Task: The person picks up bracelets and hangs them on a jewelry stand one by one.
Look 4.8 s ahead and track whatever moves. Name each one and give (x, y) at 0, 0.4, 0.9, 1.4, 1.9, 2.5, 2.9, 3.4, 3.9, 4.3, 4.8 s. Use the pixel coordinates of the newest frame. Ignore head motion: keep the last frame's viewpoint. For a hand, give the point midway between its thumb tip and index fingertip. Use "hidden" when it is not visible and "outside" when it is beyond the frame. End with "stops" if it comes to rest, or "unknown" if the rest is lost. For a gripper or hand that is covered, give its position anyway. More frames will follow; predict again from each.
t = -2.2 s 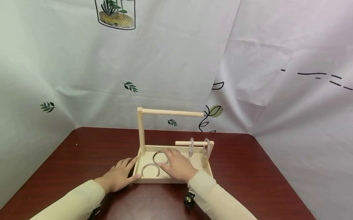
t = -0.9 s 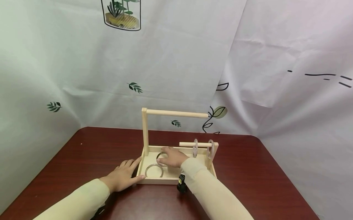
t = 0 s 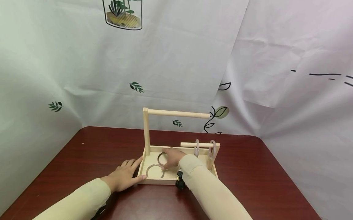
right hand: (158, 162) (161, 164) (164, 164) (164, 166) (166, 168) (167, 171) (166, 169) (168, 170) (166, 166) (163, 160) (159, 159)

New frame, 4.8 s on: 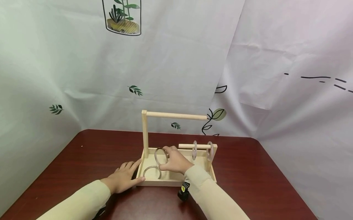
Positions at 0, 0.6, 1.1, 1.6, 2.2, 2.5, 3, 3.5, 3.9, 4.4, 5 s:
translucent bangle with dark streak: (161, 157) (159, 157) (162, 154) (167, 148) (179, 140) (186, 137) (197, 132) (205, 126) (207, 124) (206, 121) (201, 118)
right hand: (158, 160) (155, 161) (158, 157) (163, 150) (175, 141) (182, 138) (193, 133) (203, 128) (206, 125) (204, 122) (199, 119)

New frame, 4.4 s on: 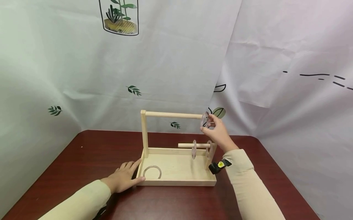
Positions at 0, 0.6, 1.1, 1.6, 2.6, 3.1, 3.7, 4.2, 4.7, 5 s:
translucent bangle with dark streak: (205, 120) (200, 118) (198, 118) (196, 119) (183, 120) (176, 119) (168, 119) (163, 119) (158, 119) (156, 119)
right hand: (203, 121) (198, 118) (193, 121) (192, 121) (180, 121) (173, 121) (165, 121) (159, 121) (154, 121) (152, 121)

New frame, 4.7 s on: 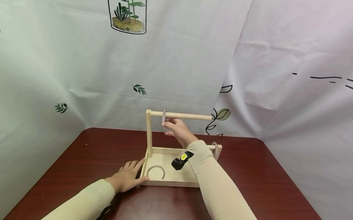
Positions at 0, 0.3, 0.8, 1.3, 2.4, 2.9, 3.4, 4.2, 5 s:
right hand: (160, 120) (157, 121) (155, 121) (156, 121) (157, 126) (158, 133) (155, 145) (152, 160) (151, 170)

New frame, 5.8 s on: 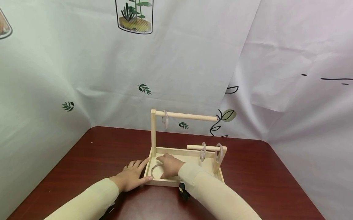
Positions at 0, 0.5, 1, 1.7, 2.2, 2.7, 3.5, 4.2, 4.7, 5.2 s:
pale translucent bangle: (159, 173) (159, 172) (159, 171) (161, 170) (161, 164) (161, 159) (162, 157) (169, 150) (180, 142) (192, 136)
right hand: (156, 172) (157, 172) (158, 177) (159, 176) (157, 167) (157, 161) (156, 160) (164, 152) (175, 143) (188, 135)

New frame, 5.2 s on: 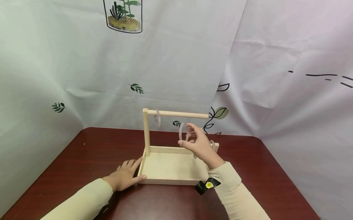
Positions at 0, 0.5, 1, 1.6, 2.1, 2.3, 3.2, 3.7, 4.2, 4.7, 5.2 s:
pale translucent bangle: (184, 133) (196, 128) (202, 127) (207, 121) (206, 117) (205, 117) (197, 119) (192, 120) (186, 120) (182, 118) (179, 118)
right hand: (180, 133) (192, 129) (200, 126) (205, 122) (203, 118) (201, 118) (193, 120) (189, 120) (183, 120) (179, 119) (176, 119)

